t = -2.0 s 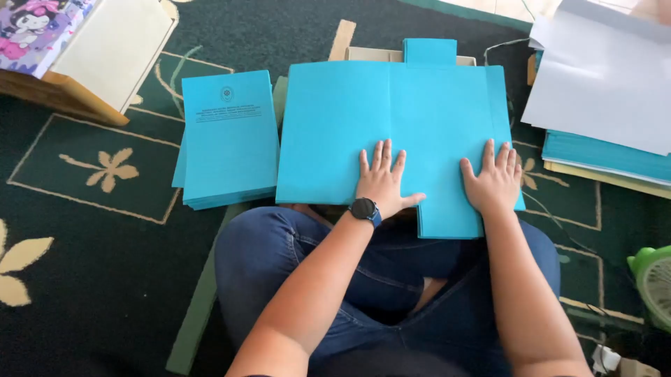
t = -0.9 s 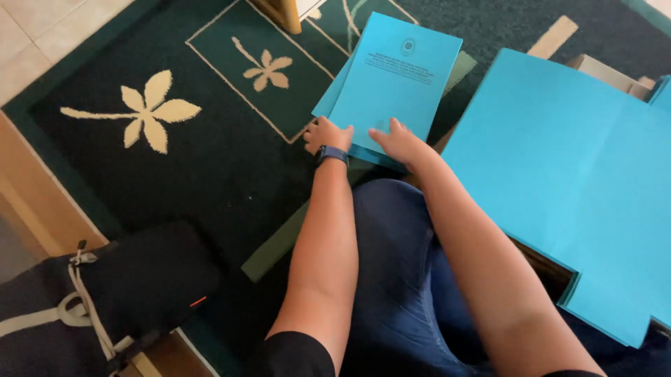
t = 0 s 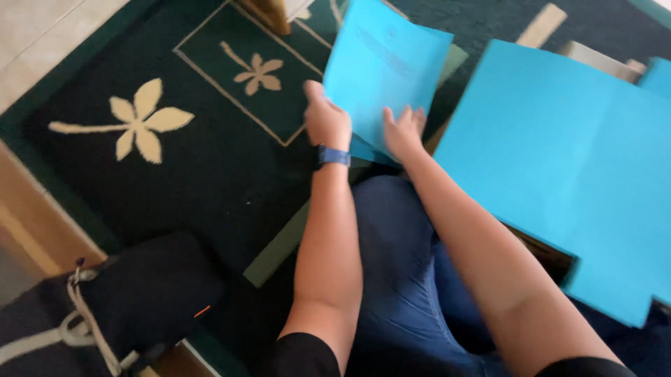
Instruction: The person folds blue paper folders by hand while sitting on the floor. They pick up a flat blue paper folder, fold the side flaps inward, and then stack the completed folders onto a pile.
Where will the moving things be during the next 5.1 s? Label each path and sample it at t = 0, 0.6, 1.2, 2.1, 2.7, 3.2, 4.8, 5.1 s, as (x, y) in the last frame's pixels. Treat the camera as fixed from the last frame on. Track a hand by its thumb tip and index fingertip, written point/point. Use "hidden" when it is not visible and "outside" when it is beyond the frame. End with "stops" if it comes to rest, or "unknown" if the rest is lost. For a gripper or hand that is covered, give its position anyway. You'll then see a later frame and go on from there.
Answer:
blue paper folder: (384, 79) outside outside outside outside outside outside (655, 186)
left hand: (324, 101)/(314, 84) outside (624, 207)/(642, 188) (604, 227)/(612, 185) (602, 227)/(611, 185) (600, 230)/(607, 189) (586, 198)/(590, 182) (512, 144)/(555, 111)
right hand: (384, 110)/(408, 109) outside outside outside outside outside (624, 237)/(605, 209) (602, 227)/(579, 209)

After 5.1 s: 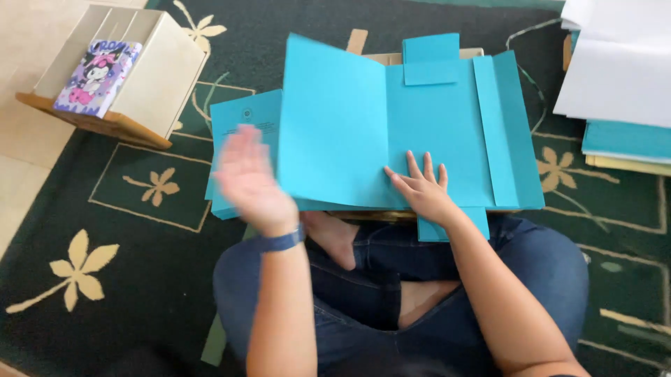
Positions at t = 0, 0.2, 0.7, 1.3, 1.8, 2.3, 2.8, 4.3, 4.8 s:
left hand: (225, 169)/(245, 135) (311, 117)/(318, 77) (387, 147)/(391, 124) (392, 150)/(391, 125) (395, 154)/(396, 128) (397, 152)/(395, 124) (396, 153)/(395, 126) (397, 151)/(389, 123) (397, 152)/(388, 123)
right hand: (392, 180)/(383, 172) (388, 183)/(382, 172) (401, 177)/(411, 154) (477, 151)/(497, 134) (479, 141)/(496, 121) (470, 81)/(486, 63) (487, 169)/(501, 147) (480, 197)/(480, 191) (481, 214)/(471, 214)

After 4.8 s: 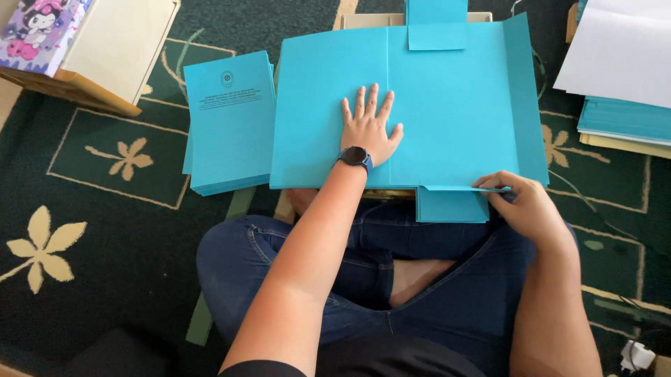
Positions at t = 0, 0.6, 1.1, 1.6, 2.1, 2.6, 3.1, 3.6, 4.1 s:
right hand: (489, 193)/(478, 193) (472, 221)/(470, 212) (425, 159)/(435, 158) (445, 134)/(485, 114) (427, 62)/(477, 56) (439, 31)/(471, 11) (432, 17)/outside (422, 19)/outside (459, 57)/(490, 32)

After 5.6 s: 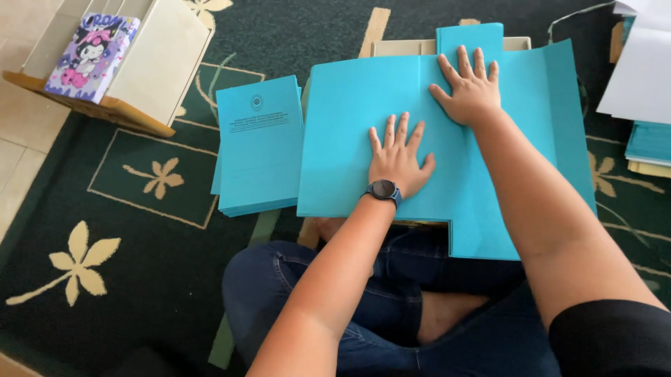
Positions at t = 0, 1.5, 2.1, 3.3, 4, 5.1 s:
blue paper folder: (435, 136) (430, 134) (431, 136) (360, 124) stops
blue paper folder: (260, 141) (260, 141) (260, 141) (264, 144) (264, 137) (477, 90)
left hand: (432, 155)/(421, 122) (430, 161)/(418, 128) (438, 160)/(422, 125) (227, 187)/(218, 189) (214, 194)/(208, 193) (331, 210)/(337, 209)
right hand: (432, 83)/(447, 52) (459, 122)/(492, 101) (559, 153)/(598, 139) (317, 206)/(318, 184) (271, 221)/(281, 191) (539, 144)/(559, 117)

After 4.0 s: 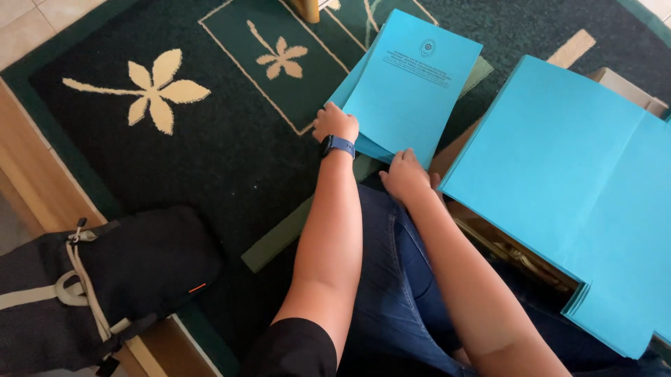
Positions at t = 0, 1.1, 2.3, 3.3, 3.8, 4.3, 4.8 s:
blue paper folder: (411, 89) outside outside outside outside (630, 207) (611, 203)
left hand: (345, 115)/(334, 110) (626, 243)/(616, 243) (616, 271)/(632, 229) (616, 270)/(631, 227) (592, 247)/(621, 222) (620, 210)/(640, 190) (642, 199)/outside
right hand: (379, 176)/(403, 153) outside outside outside outside (596, 247)/(581, 223) (567, 250)/(573, 222)

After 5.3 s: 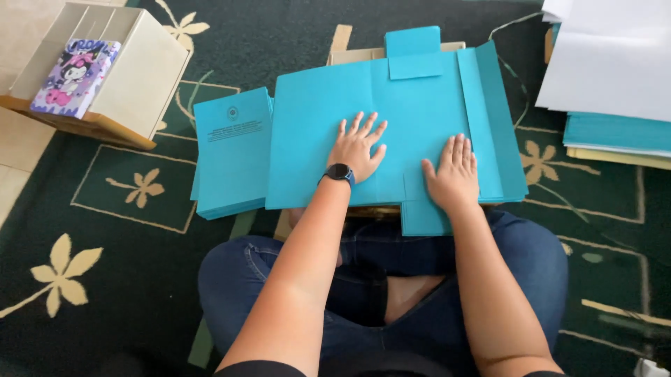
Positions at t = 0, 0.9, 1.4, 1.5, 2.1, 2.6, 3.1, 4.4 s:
right hand: (420, 163)/(452, 140) (453, 117)/(470, 94) (467, 153)/(485, 129) (464, 136)/(482, 113) (455, 65)/(469, 45) (458, 133)/(471, 110) (472, 156)/(453, 171) (410, 162)/(437, 141)

